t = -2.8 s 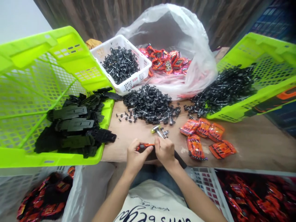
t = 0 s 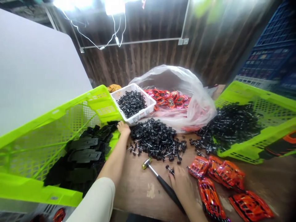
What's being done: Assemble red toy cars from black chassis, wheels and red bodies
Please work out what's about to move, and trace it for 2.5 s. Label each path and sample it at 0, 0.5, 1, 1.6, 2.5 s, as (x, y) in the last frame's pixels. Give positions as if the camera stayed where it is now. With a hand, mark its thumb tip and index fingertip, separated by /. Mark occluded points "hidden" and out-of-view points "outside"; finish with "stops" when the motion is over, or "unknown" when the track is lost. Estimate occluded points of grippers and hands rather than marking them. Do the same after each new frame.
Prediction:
black car chassis: hidden (111, 125) (103, 120) (159, 177) (151, 176)
axle with black wheels: (170, 170) (170, 170) (153, 188) (162, 164) (147, 165)
left hand: (128, 126)/(128, 125) (116, 127)/(119, 125) (104, 121)/(103, 119) (162, 173)/(166, 171) (154, 172)/(150, 166)
right hand: (172, 171)/(171, 172) (153, 193)/(150, 186) (153, 191)/(153, 186) (164, 170)/(165, 164) (182, 161)/(179, 161)

